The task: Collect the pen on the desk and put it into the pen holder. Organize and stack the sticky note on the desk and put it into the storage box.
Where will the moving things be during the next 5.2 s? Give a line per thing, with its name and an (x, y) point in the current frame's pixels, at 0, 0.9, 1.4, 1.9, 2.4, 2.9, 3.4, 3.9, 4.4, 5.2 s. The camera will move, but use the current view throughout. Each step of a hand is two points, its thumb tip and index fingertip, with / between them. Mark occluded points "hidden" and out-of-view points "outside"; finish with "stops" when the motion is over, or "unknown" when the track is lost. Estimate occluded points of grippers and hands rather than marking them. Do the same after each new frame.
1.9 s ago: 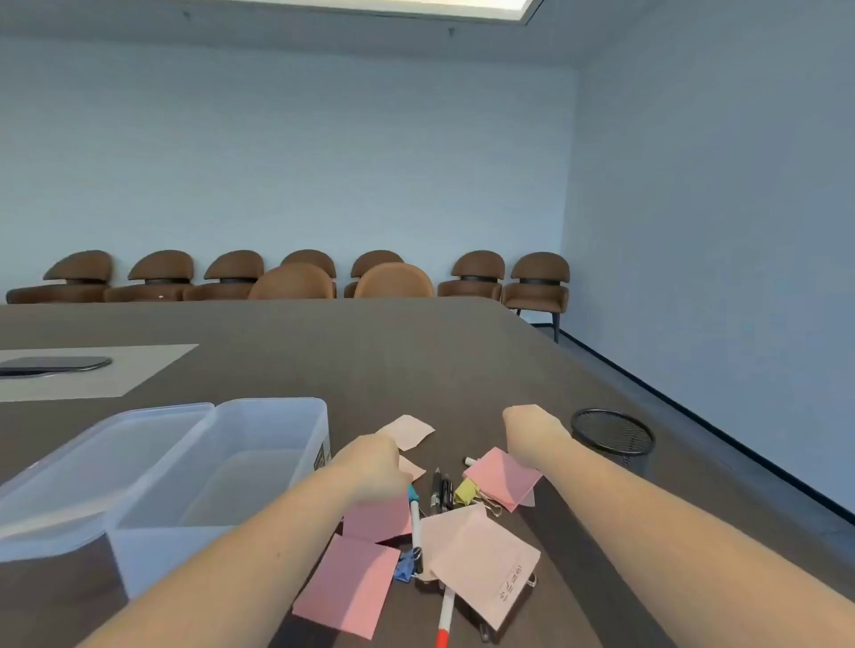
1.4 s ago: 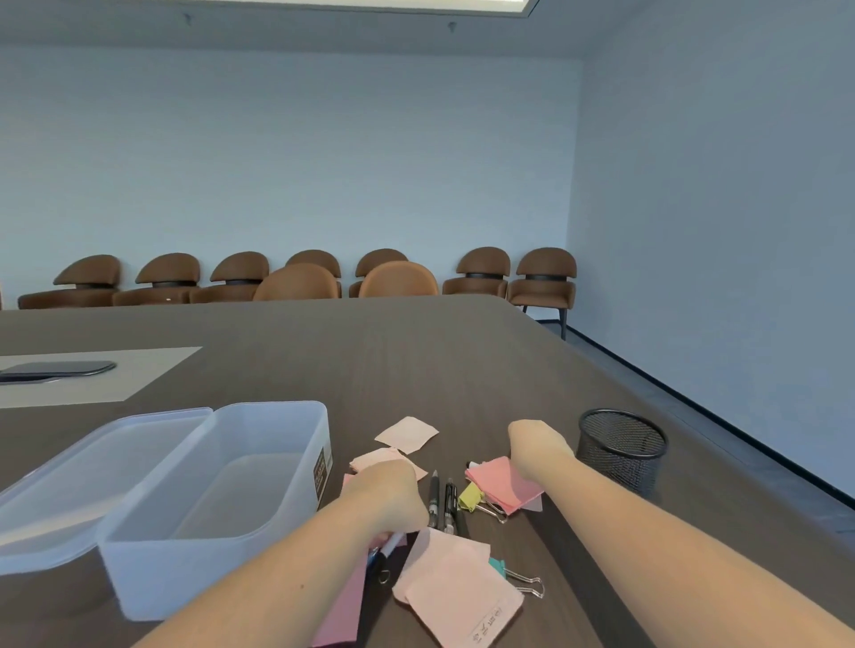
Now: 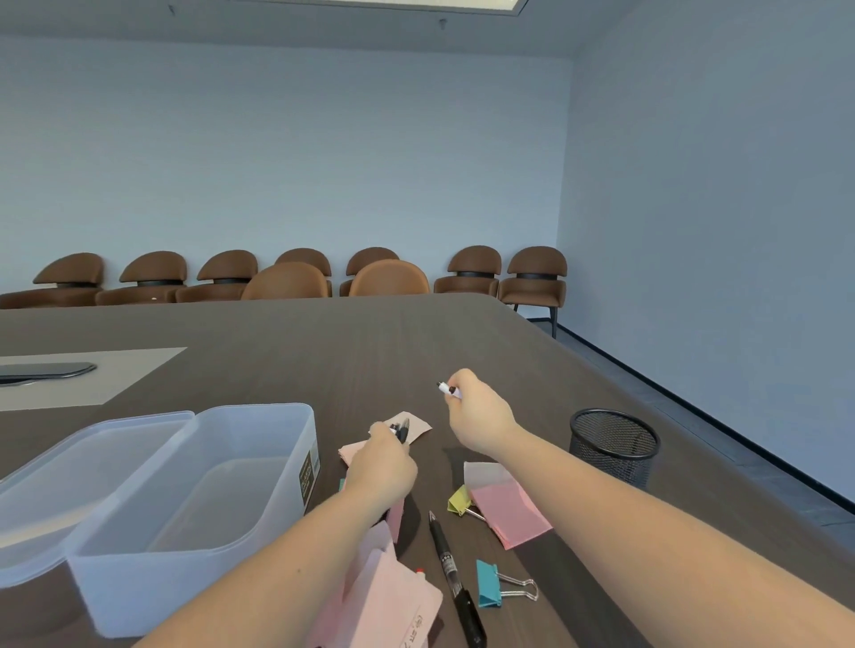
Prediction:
bunch of black and white pens: (398, 436) (361, 435) (354, 453) (356, 467) (387, 465) (398, 467) (402, 465) (547, 326) (596, 353) (597, 438)
white marker with black tip: (452, 390) (440, 461) (450, 549) (438, 562) (495, 451) (485, 489) (484, 488) (644, 341) (656, 366) hidden
black pen: (454, 577) (472, 550) (524, 583) (513, 607) (494, 435) (484, 454) (480, 445) (637, 307) (647, 339) hidden
white marker with red cap: (421, 576) (421, 576) (421, 576) (456, 588) (482, 425) (472, 460) (468, 477) (610, 343) (625, 371) hidden
left hand: (398, 446)/(382, 438) (368, 409)/(360, 401) (363, 433)/(360, 432) (365, 455)/(366, 453) (398, 450)/(397, 446) (417, 454)/(411, 461) (421, 454)/(420, 472) (570, 317)/(562, 335) (618, 344)/(613, 365) (528, 324)/(526, 341)
right hand: (452, 393)/(451, 388) (432, 492)/(449, 493) (440, 623)/(473, 627) (458, 607)/(480, 612) (454, 436)/(492, 477) (436, 469)/(473, 496) (439, 466)/(469, 494) (593, 322)/(615, 348) (614, 359)/(636, 377) (581, 327)/(572, 330)

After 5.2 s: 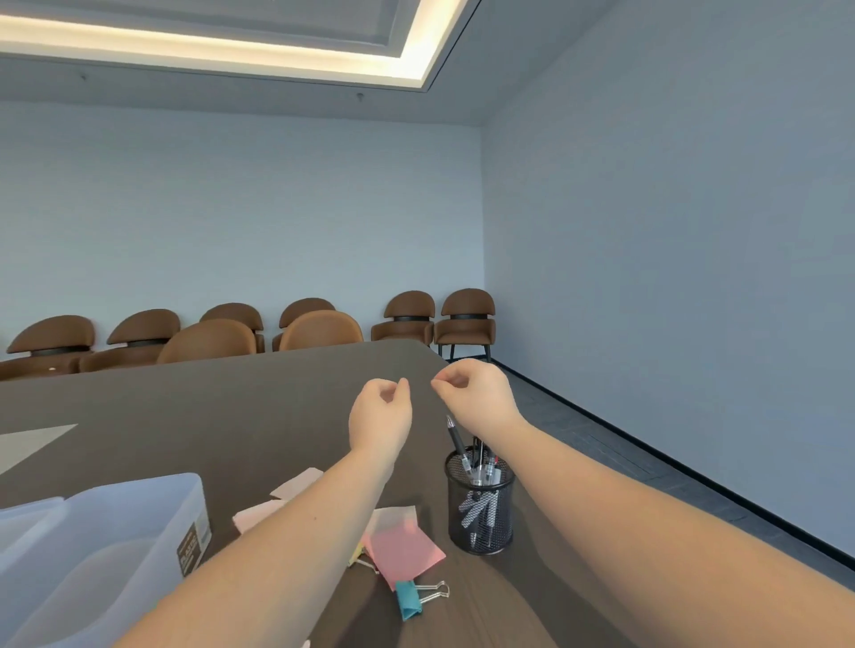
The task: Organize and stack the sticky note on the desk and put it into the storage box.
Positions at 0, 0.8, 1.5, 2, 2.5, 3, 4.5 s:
pink sticky notes: hidden (266, 576) (262, 503) (293, 525) (286, 458) (317, 484) (230, 601)
pink sticky notes: (403, 553) (399, 557) (364, 502) (361, 535) (353, 493) (361, 491) (310, 584)
pale pink sticky note: (258, 516) (258, 516) (258, 516) (271, 506) (286, 441) hidden hidden
pale pink sticky note: (393, 518) (393, 518) (393, 518) (394, 556) (375, 517) hidden hidden
left hand: (397, 376)/(400, 392) (259, 539)/(250, 533) (244, 491)/(237, 488) (273, 526)/(255, 513) (281, 448)/(279, 449) (313, 477)/(297, 481) (221, 580)/(208, 577)
right hand: (439, 376)/(434, 378) (383, 549)/(406, 518) (378, 490)/(385, 489) (358, 546)/(389, 527) (364, 495)/(368, 488) (372, 493)/(371, 489) (311, 591)/(317, 569)

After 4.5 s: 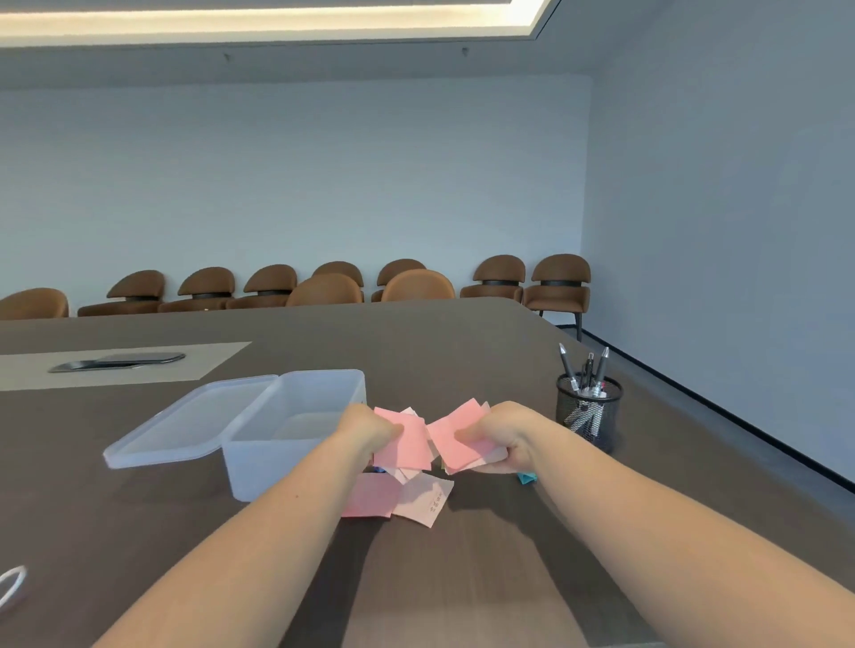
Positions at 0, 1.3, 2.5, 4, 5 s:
pink sticky notes: (403, 441) (400, 490) (436, 464) (435, 455) (327, 359)
pink sticky notes: (461, 436) (434, 488) hidden hidden hidden
left hand: (395, 429)/(383, 429) (408, 475)/(403, 476) (470, 458)/(433, 431) (420, 448)/(425, 437) (304, 352)/(316, 355)
right hand: (458, 444)/(458, 435) (425, 500)/(438, 485) (446, 407)/(444, 416) (454, 421)/(442, 431) (380, 373)/(380, 385)

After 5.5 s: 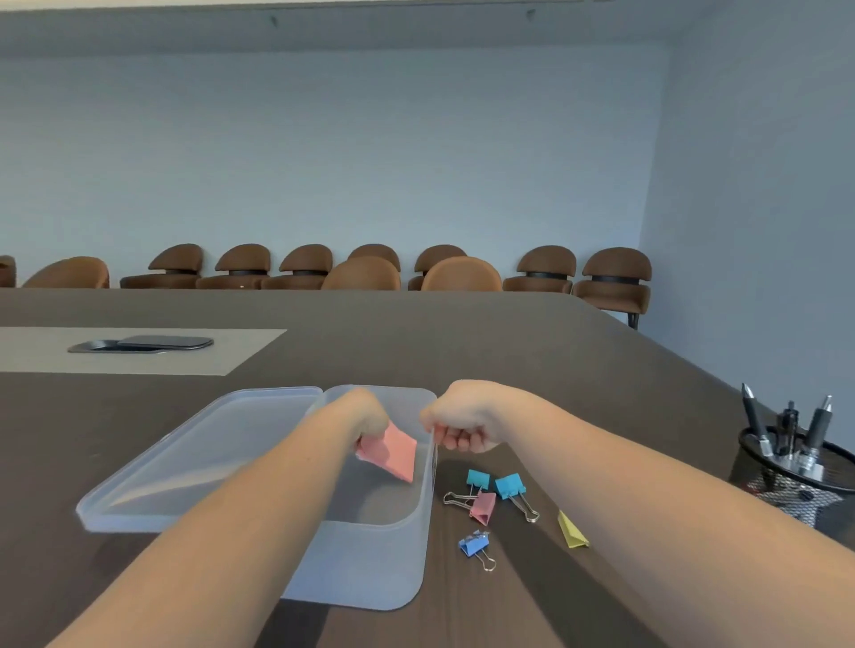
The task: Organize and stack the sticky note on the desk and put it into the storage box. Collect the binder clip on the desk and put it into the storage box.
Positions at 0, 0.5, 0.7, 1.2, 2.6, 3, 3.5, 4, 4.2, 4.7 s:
pink sticky notes: (389, 450) (390, 472) (379, 473) (369, 468) (349, 462) stops
yellow binder clip: (572, 530) (572, 530) (572, 530) (572, 530) (572, 530) (559, 515) (584, 508) (542, 473) (549, 472) (564, 470)
light blue binder clip: (510, 486) (510, 486) (510, 486) (510, 486) (510, 486) (510, 486) (510, 486) (517, 486) (516, 497) (572, 484)
left hand: (377, 443)/(369, 446) (423, 448)/(407, 440) (397, 452)/(393, 445) (389, 430)/(389, 427) (508, 497)/(486, 477) (514, 479)/(493, 466) (493, 475)/(485, 497) (492, 461)/(490, 481) (485, 456)/(488, 477) (510, 471)/(478, 465)
right hand: (438, 428)/(442, 442) (435, 433)/(441, 445) (436, 432)/(442, 445) (427, 409)/(451, 435) (656, 531)/(639, 529) (543, 515)/(561, 512) (567, 506)/(587, 498) (519, 469)/(526, 452) (512, 481)/(509, 465) (573, 485)/(573, 479)

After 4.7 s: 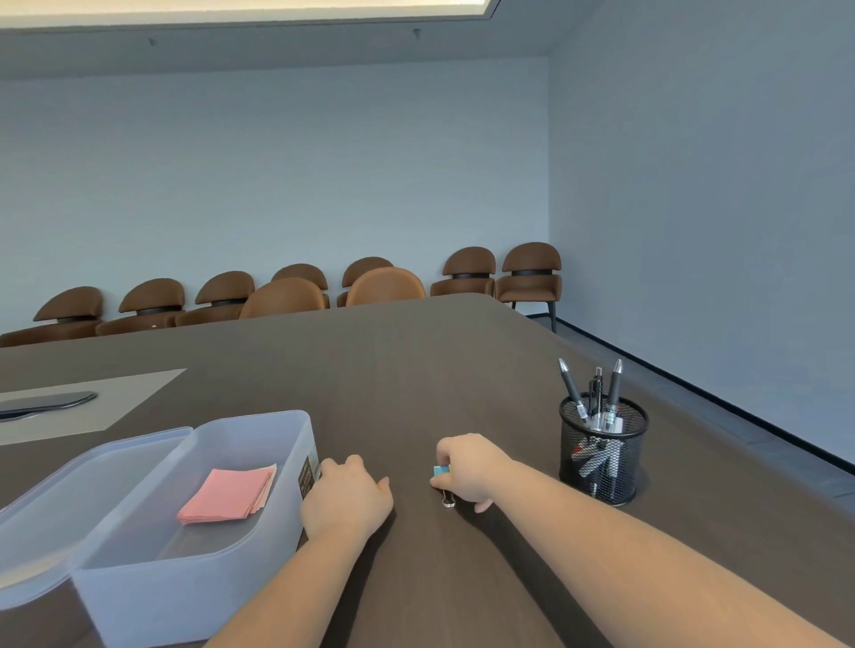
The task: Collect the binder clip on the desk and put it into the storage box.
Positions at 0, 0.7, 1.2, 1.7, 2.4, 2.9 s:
yellow binder clip: (428, 462) (447, 455) (376, 413) (213, 444) (181, 535) (155, 609)
light blue binder clip: (441, 473) (440, 458) (365, 417) (196, 456) (214, 520) hidden
left hand: (382, 472)/(356, 473) (385, 444)/(381, 441) (338, 399)/(331, 396) (172, 449)/(146, 475) (157, 505)/(168, 490) (22, 609)/(58, 600)
right hand: (439, 474)/(444, 468) (440, 458)/(446, 454) (356, 424)/(369, 410) (188, 463)/(221, 450) (168, 553)/(193, 519) (261, 501)/(246, 505)

